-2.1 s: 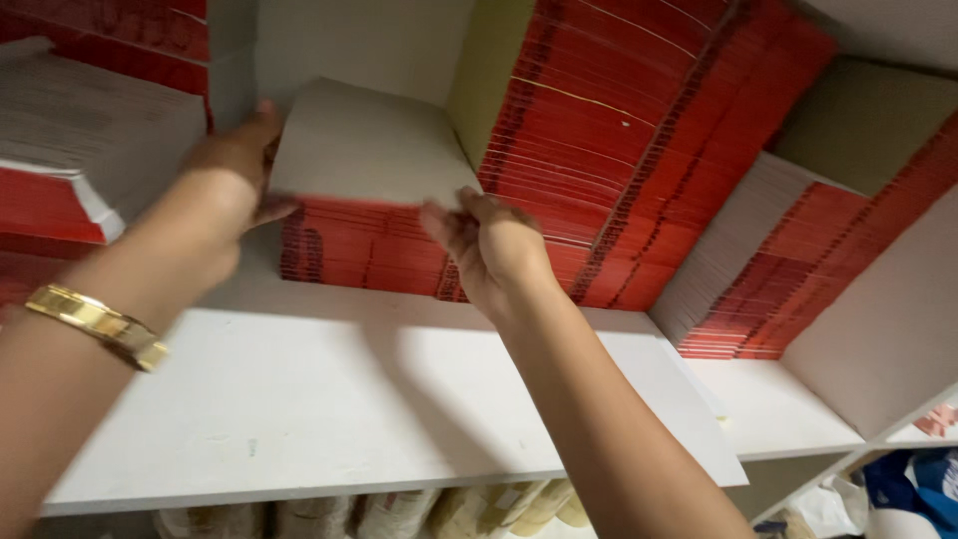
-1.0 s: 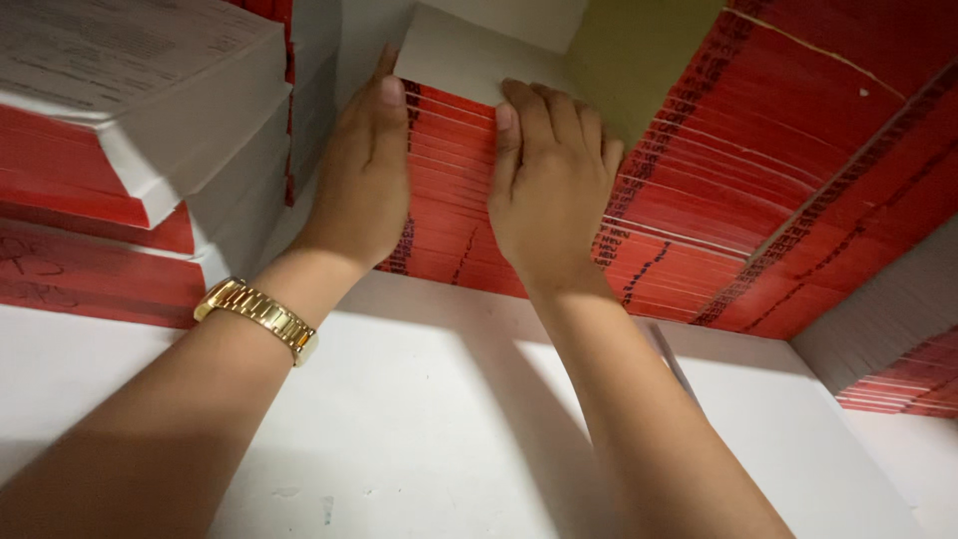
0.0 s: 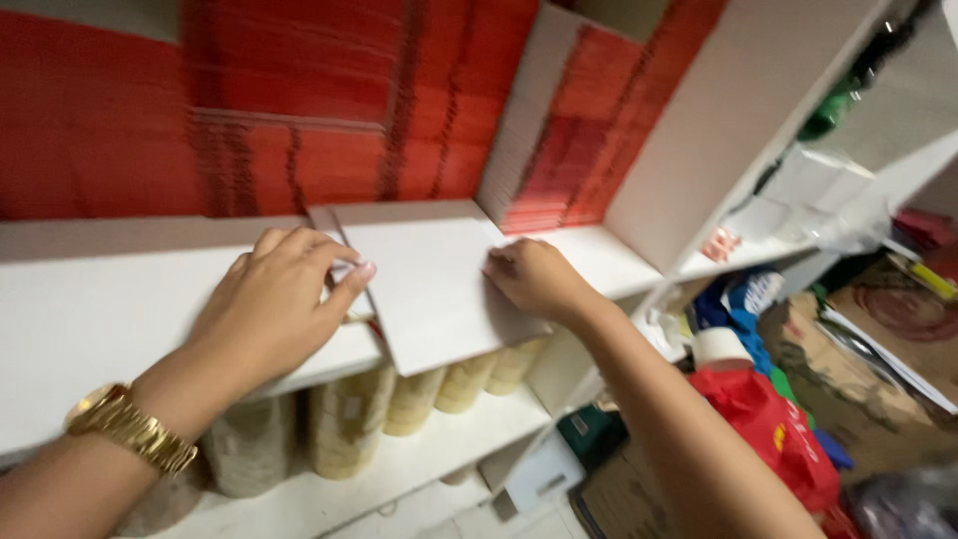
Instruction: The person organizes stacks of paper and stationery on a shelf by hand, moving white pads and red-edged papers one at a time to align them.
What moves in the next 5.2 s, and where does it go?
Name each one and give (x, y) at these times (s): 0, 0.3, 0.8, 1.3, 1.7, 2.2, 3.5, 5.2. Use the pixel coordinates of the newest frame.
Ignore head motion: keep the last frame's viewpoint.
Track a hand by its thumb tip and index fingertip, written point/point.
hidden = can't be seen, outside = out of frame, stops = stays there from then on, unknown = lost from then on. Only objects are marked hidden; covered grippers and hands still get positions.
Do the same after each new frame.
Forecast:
white pad with red spine: (434, 281) (417, 281) (355, 288) (47, 187) outside outside outside outside
left hand: (366, 273)/(357, 265) (386, 247)/(354, 245) (325, 246)/(322, 230) outside outside outside (34, 118)/outside unknown
right hand: (488, 267)/(498, 277) (479, 271)/(476, 264) (428, 278)/(415, 262) (204, 232)/(216, 246) (135, 104)/(129, 136) (109, 71)/(174, 99) (294, 209)/(270, 164) outside

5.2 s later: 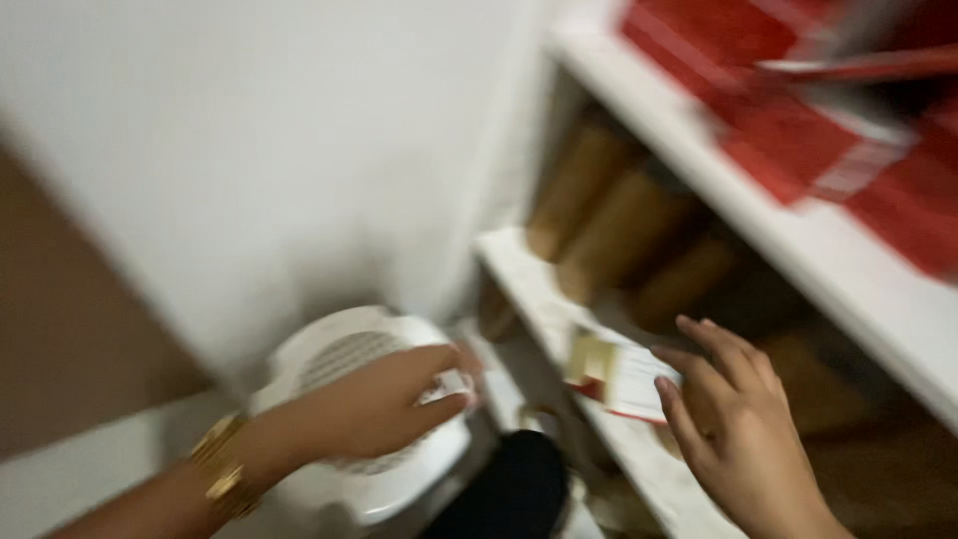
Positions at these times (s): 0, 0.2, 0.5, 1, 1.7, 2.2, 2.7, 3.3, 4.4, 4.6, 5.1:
right hand: (661, 390)/(655, 356) (505, 384)/(498, 358) (447, 411)/(441, 388) (501, 459)/(498, 435) outside outside outside outside outside outside outside

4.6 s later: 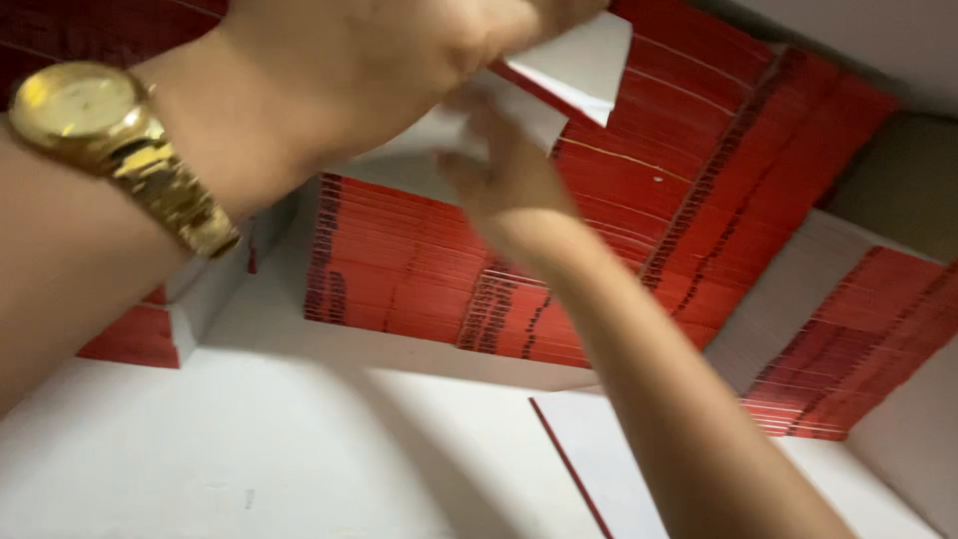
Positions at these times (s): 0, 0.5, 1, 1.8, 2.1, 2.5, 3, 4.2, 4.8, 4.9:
white and yellow pad with red spine: (561, 63) (398, 165) (421, 161) (402, 167) (402, 167) hidden hidden hidden hidden hidden
thin white pad with red spine: (606, 464) (606, 464) (606, 464) (632, 391) (547, 340) (409, 136) (388, 172) (423, 163) stops
small labeled pad with red spine: outside outside outside outside outside outside outside outside outside (19, 91)
left hand: (490, 125)/(537, 94) (426, 199)/(477, 186) (496, 261)/(471, 188) (517, 351)/(494, 464) (372, 262)/(561, 377) (342, 59)/(355, 31) (278, 120)/(325, 121) outside outside outside
right hand: (433, 160)/(445, 90) (506, 353)/(500, 331) (615, 521)/(601, 443) (685, 392)/(682, 361) (660, 372)/(650, 325) (548, 234)/(509, 217) (488, 244)/(433, 204) (350, 230)/(383, 163) outside outside

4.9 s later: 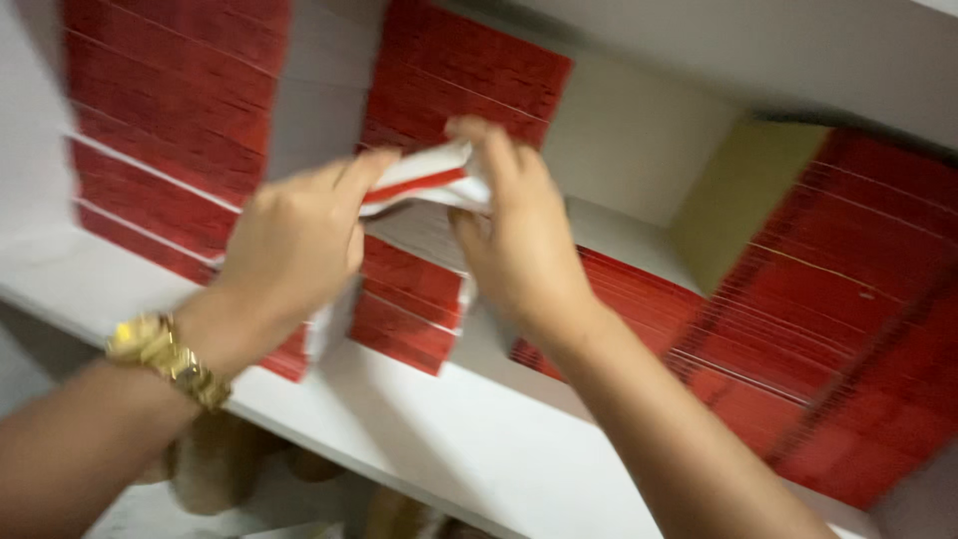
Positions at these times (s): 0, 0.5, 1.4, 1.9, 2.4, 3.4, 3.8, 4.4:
small labeled pad with red spine: (419, 180) (722, 175) (629, 249) (619, 239) (641, 233) (620, 232) stops
left hand: (349, 202)/(393, 154) (714, 165)/(767, 162) (617, 280)/(587, 221) (613, 297)/(578, 217) (601, 272)/(608, 255) (610, 259)/(577, 220) (585, 232)/(580, 220) (590, 234)/(585, 211)
right hand: (471, 218)/(450, 134) (773, 225)/(798, 193) (681, 299)/(701, 281) (671, 275)/(652, 254) (706, 262)/(694, 242) (634, 265)/(622, 250) (643, 268)/(633, 245) (633, 266)/(630, 242)

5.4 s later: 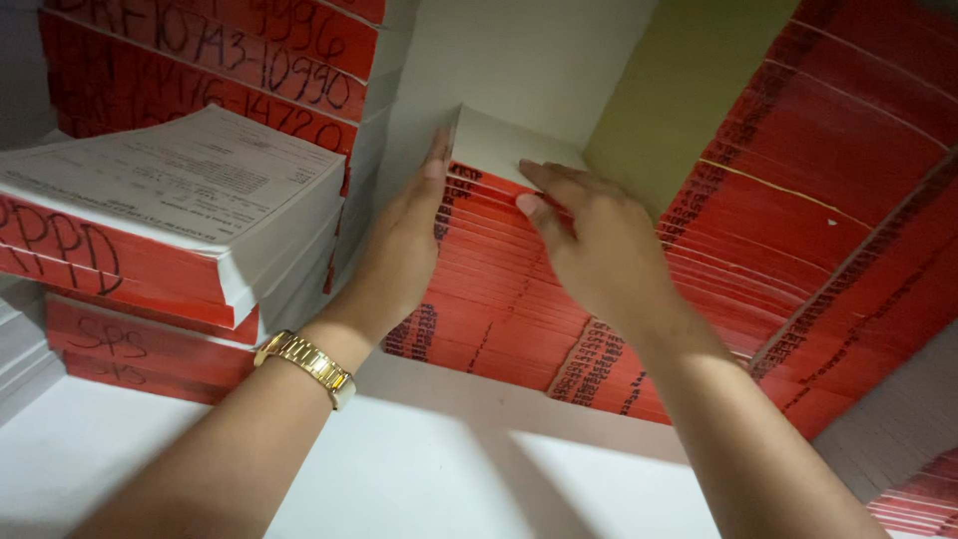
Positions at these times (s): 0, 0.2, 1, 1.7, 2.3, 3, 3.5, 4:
small labeled pad with red spine: (516, 156) (515, 157) (517, 155) (528, 155) (532, 161) (545, 155) (537, 153) (526, 154)
left hand: (434, 157)/(447, 124) (434, 163)/(441, 130) (437, 164)/(449, 127) (465, 167)/(458, 156) (481, 173)/(463, 154) (483, 177)/(475, 157) (478, 179)/(473, 154) (440, 186)/(432, 140)
right hand: (520, 194)/(518, 171) (519, 193)/(513, 169) (518, 187)/(517, 172) (536, 185)/(530, 168) (552, 208)/(563, 183) (557, 196)/(569, 187) (521, 173)/(552, 173) (543, 214)/(577, 158)

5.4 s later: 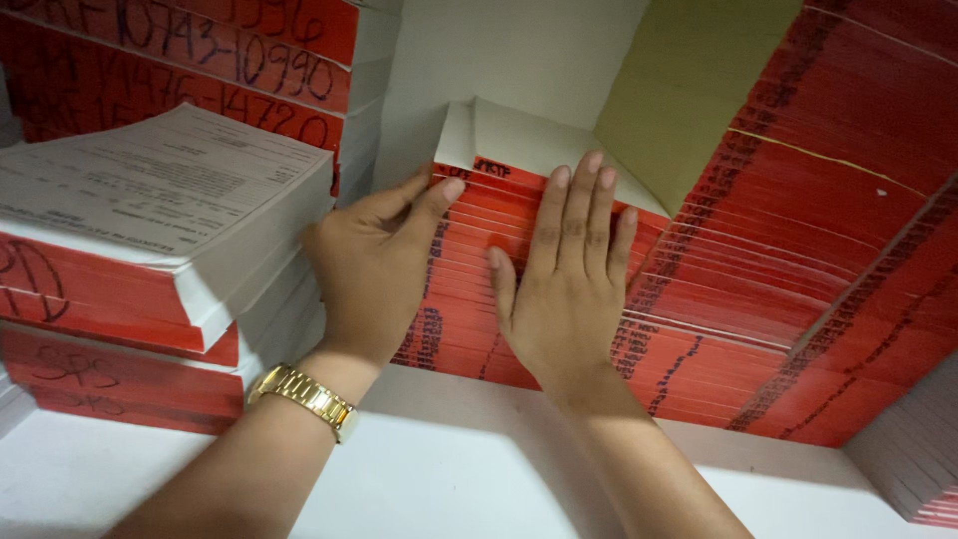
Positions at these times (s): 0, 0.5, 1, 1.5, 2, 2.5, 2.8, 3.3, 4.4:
left hand: (451, 187)/(432, 163) (453, 186)/(434, 157) (455, 188)/(439, 147) (457, 184)/(452, 152) (445, 196)/(435, 148) (464, 221)/(442, 153) (461, 219)/(440, 151) (454, 209)/(444, 152) (448, 215)/(439, 179)
right hand: (493, 244)/(560, 173) (493, 247)/(558, 178) (497, 263)/(542, 196) (496, 260)/(544, 190) (493, 255)/(544, 186) (499, 264)/(538, 195) (499, 265)/(539, 193) (497, 262)/(538, 191) (491, 238)/(552, 171)

